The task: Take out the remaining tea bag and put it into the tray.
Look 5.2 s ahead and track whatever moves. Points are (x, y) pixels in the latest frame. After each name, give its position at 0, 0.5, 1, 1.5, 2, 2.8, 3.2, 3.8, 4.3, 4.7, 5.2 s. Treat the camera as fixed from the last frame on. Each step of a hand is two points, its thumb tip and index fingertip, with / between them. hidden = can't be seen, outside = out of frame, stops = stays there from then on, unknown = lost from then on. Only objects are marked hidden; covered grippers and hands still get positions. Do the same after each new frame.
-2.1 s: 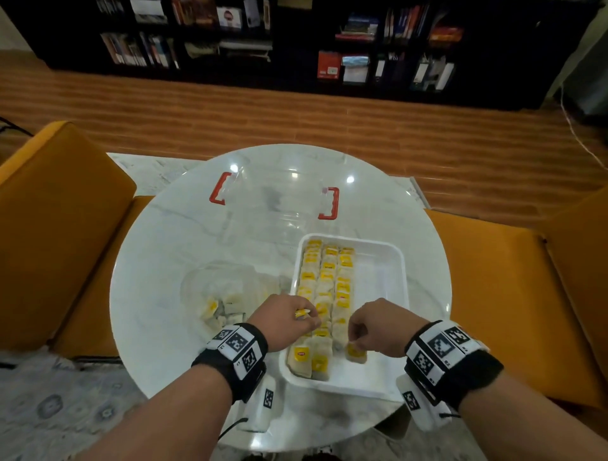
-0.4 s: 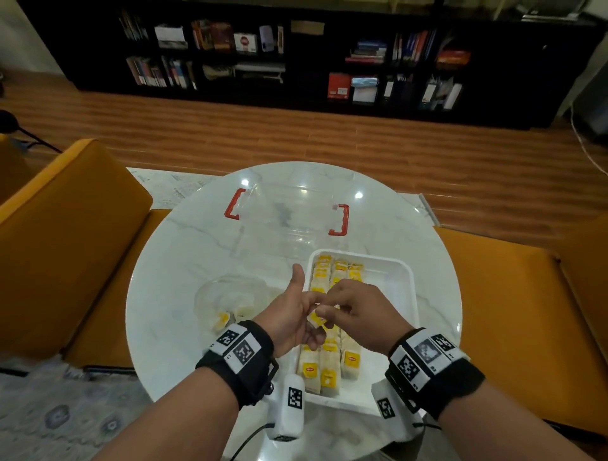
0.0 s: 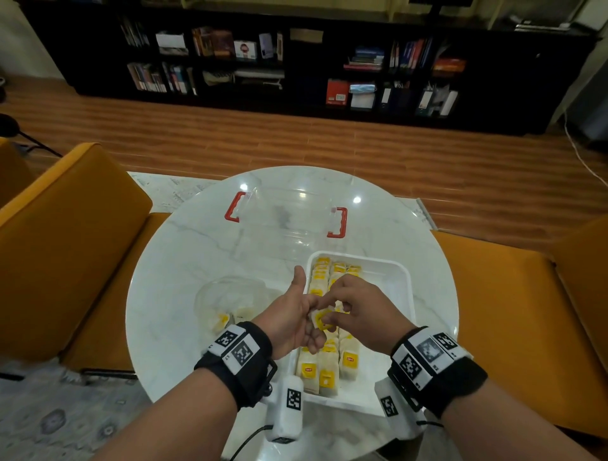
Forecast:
clear plastic bag: (233, 304) (233, 304) (233, 304) (233, 304) (233, 304) (233, 304) (236, 300) (236, 304) (245, 315) (243, 312) (239, 303)
tea bag with yellow tag: (323, 318) (326, 305) (352, 340) (348, 372) (348, 365) (347, 367) hidden hidden hidden hidden hidden
left hand: (301, 267)/(340, 310) (342, 313)/(338, 318) (330, 330)/(324, 321) (310, 327)/(301, 323) (302, 335)/(297, 332) (309, 303)/(303, 300) (226, 334)/(236, 335) (233, 335)/(253, 328) (236, 352)/(257, 334) (240, 332)/(255, 325) (232, 301)/(232, 303)
right hand: (321, 317)/(316, 310) (327, 298)/(329, 298) (352, 331)/(349, 335) (348, 363)/(347, 365) (352, 359)/(361, 361) (328, 343)/(332, 342) (248, 334)/(243, 312) (260, 347)/(254, 331) (271, 343)/(263, 324) (275, 345)/(262, 329) (284, 343)/(257, 336)

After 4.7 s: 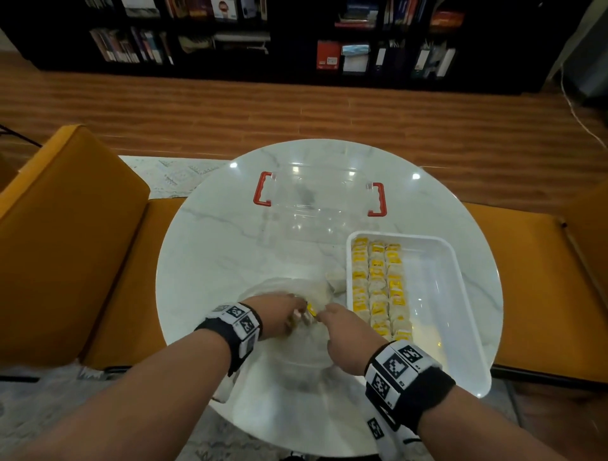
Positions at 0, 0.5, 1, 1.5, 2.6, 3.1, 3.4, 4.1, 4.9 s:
clear plastic bag: (299, 304) (297, 296) (295, 317) stops
tea bag with yellow tag: hidden (281, 303) (287, 302) (292, 298) (293, 277) (309, 271) (319, 273) (420, 352) (407, 358)
left hand: (290, 323)/(301, 314) (278, 292)/(277, 293) (287, 290)/(288, 284) (281, 270)/(300, 282) (280, 270)/(292, 268) (304, 275)/(300, 270) (315, 273)/(311, 275) (388, 344)/(378, 333) (382, 349)/(371, 335)
right hand: (335, 336)/(315, 319) (345, 333)/(312, 327) (293, 289)/(299, 290) (293, 284)/(292, 288) (302, 264)/(303, 268) (314, 262)/(311, 263) (325, 281)/(321, 259) (420, 343)/(423, 346) (413, 347)/(427, 347)

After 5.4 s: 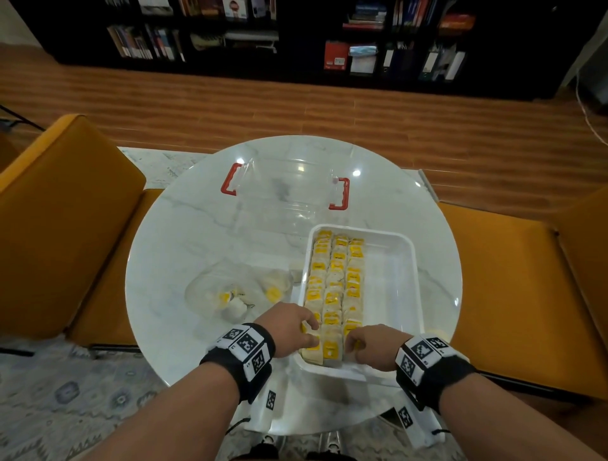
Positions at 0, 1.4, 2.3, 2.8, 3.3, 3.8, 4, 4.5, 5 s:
tea bag with yellow tag: hidden (270, 267) (348, 321) (356, 358) stops
tea bag with yellow tag: hidden (253, 292) hidden hidden hidden hidden (254, 271) (284, 263) (294, 239)
left hand: (321, 338)/(318, 325) (241, 241)/(268, 270) (338, 328)/(332, 319) (333, 334)/(323, 328) (327, 336)/(323, 328) (315, 296)/(309, 306) (228, 229)/(266, 247) (240, 226)/(293, 238) (269, 218)/(290, 239)
right hand: (355, 352)/(346, 350) (277, 256)/(274, 259) (345, 311)/(342, 311) (360, 349)/(348, 350) (371, 350)/(368, 351) (362, 354)/(355, 353) (352, 312)/(347, 315) (293, 258)/(292, 243) (303, 234)/(299, 235)

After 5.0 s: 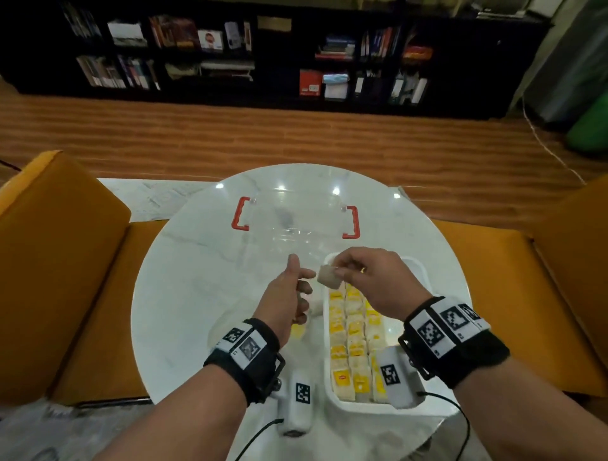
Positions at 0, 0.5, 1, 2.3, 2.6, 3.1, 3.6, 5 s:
tea bag with yellow tag: (329, 277) (366, 261) (386, 274) hidden hidden hidden hidden (387, 270)
tea bag with yellow tag: hidden hidden hidden (331, 291) (342, 283) (365, 265) (380, 264) (371, 277)
left hand: (297, 255)/(317, 274) (372, 261)/(382, 265) (351, 285)/(351, 291) (311, 254)/(342, 268) (315, 248)/(350, 264) (384, 265)/(377, 273) (360, 262)/(357, 269) (332, 268)/(320, 266)
right hand: (337, 270)/(334, 272) (372, 263)/(368, 261) (398, 269)/(393, 269) (372, 264)/(370, 258) (352, 292)/(352, 287) (374, 262)/(381, 260) (392, 266)/(388, 269) (395, 268)/(397, 270)

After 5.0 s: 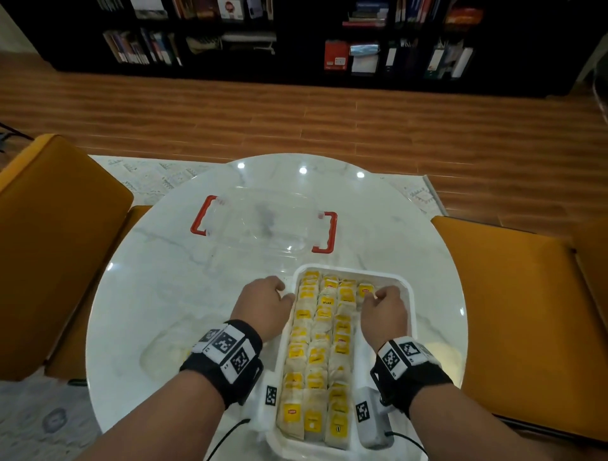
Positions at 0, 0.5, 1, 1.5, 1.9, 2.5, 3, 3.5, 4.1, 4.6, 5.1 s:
clear plastic bag: (171, 352) (171, 352) (185, 345) (188, 338) (196, 337) (181, 351) stops
tea bag with yellow tag: hidden hidden hidden hidden hidden (198, 341) (194, 343) (210, 324) (244, 297) (359, 277) (368, 303)
tea bag with yellow tag: hidden hidden hidden hidden hidden hidden hidden (185, 364) (214, 295) (265, 289) (282, 305)
left hand: (290, 289)/(281, 284) (192, 327)/(200, 331) (180, 396)/(195, 392) (208, 374)/(231, 337) (211, 356)/(220, 347) (202, 328)/(208, 324) (191, 311)/(216, 322) (193, 308)/(193, 332) (242, 290)/(238, 299) (289, 279)/(286, 291) (303, 303)/(299, 310)
right hand: (371, 291)/(375, 294) (231, 361)/(225, 350) (239, 349)/(229, 310) (228, 354)/(217, 311) (240, 350)/(226, 305) (213, 333)/(218, 320) (191, 347)/(199, 346) (227, 312)/(218, 323) (244, 297)/(246, 297) (370, 274)/(361, 272) (381, 300)/(379, 298)

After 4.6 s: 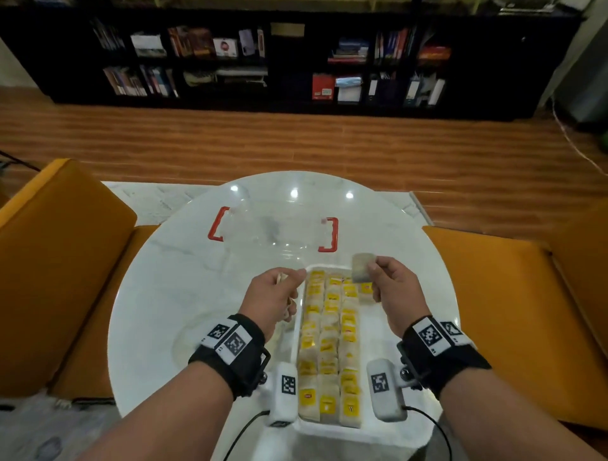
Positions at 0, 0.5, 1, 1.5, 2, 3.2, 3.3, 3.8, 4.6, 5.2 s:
tea bag with yellow tag: (363, 267) (369, 298) (367, 298) hidden hidden hidden hidden hidden hidden hidden
tea bag with yellow tag: (283, 279) (296, 296) (287, 300) (303, 311) (317, 287) (371, 299) (369, 301) (366, 301) hidden hidden
tea bag with yellow tag: hidden hidden hidden (312, 335) (299, 299) (327, 321) (326, 321) (323, 325) (323, 311) (322, 299)
left hand: (304, 270)/(301, 281) (315, 293)/(311, 301) (307, 294)/(305, 302) (273, 273)/(324, 300) (328, 292)/(323, 285) (332, 321)/(321, 318) (332, 321)/(321, 319) (333, 321)/(322, 317) (331, 299)/(323, 311) (302, 256)/(322, 264)
right hand: (372, 264)/(364, 263) (381, 294)/(379, 294) (375, 294)/(375, 294) (313, 294)/(308, 282) (323, 281)/(325, 285) (384, 296)/(380, 298) (381, 295)/(378, 298) (381, 298)/(379, 297) (367, 296)/(380, 292) (324, 293)/(321, 287)

